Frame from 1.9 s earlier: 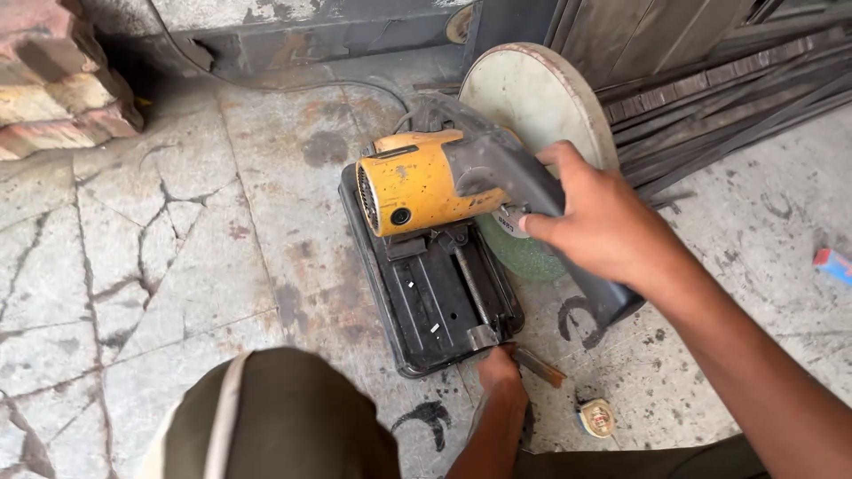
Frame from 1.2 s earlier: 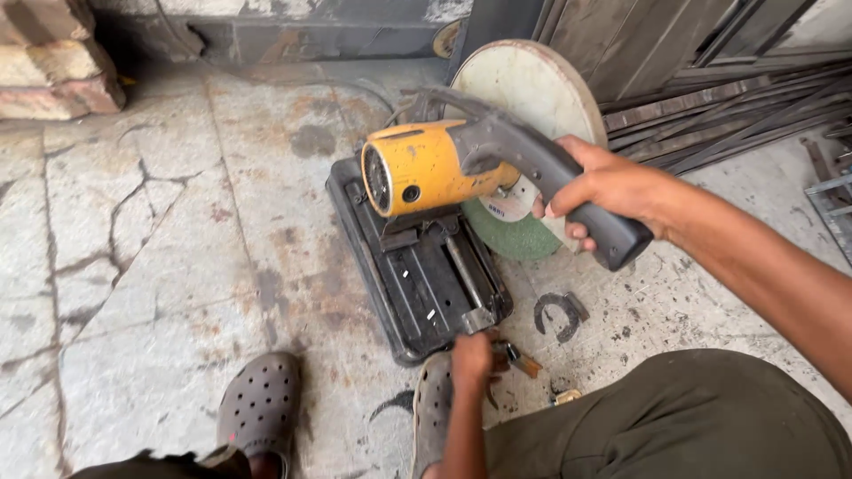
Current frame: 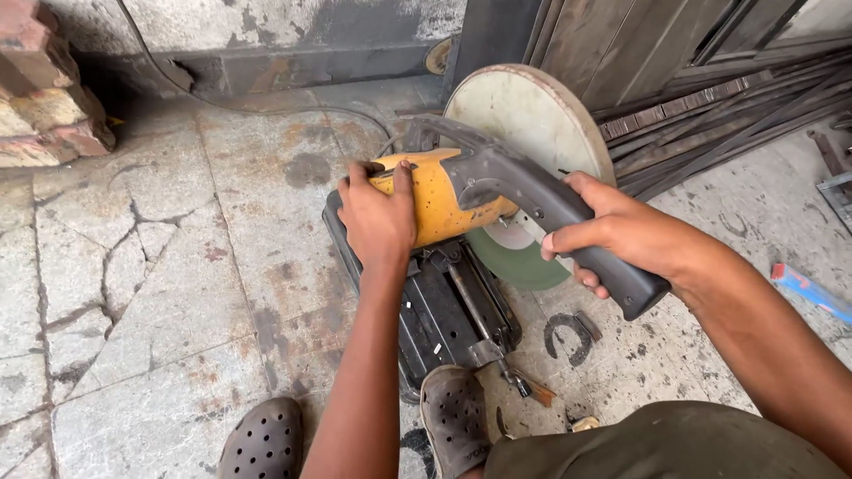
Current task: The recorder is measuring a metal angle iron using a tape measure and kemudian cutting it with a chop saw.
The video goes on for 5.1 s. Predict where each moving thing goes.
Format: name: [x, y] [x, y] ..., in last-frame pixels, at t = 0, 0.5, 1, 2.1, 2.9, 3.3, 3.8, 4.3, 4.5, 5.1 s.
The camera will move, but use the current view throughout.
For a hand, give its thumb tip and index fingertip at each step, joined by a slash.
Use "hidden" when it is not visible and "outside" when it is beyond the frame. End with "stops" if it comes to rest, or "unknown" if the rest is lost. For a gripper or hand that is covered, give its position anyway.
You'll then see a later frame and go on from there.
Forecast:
left hand: [404, 167]/[375, 173] [406, 169]/[375, 173] [409, 172]/[376, 174] [407, 171]/[383, 174] [411, 171]/[386, 173] [411, 171]/[386, 174] [410, 171]/[388, 172] [409, 165]/[388, 167] [401, 157]/[385, 155] [406, 158]/[388, 163]
right hand: [545, 245]/[546, 199] [546, 243]/[546, 206] [547, 245]/[548, 205] [559, 262]/[549, 208] [563, 262]/[552, 205] [558, 258]/[553, 206] [564, 266]/[550, 211] [562, 247]/[553, 193] stops

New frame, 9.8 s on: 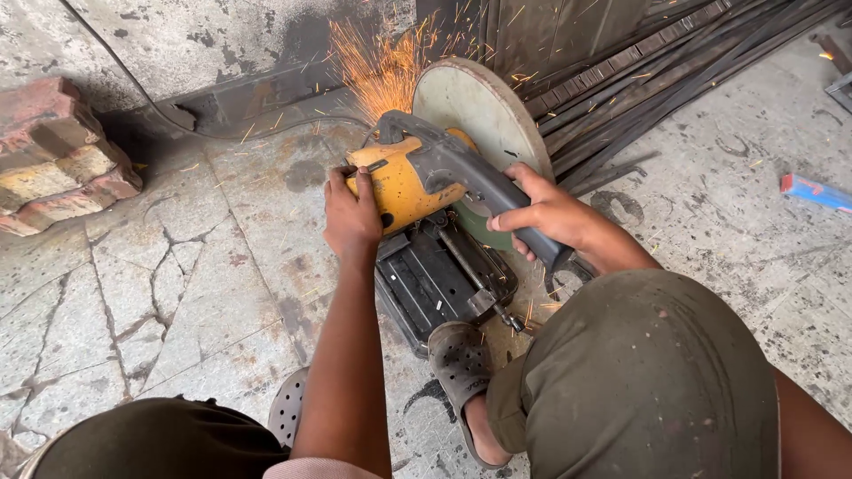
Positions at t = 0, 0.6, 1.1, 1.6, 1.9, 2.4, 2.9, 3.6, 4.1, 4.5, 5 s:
right hand: [494, 226]/[495, 185] [493, 224]/[494, 184] [495, 225]/[498, 185] [497, 227]/[499, 187] [496, 230]/[497, 187] [501, 231]/[498, 190] [500, 232]/[496, 192] [499, 235]/[494, 194] [498, 239]/[494, 203] stops

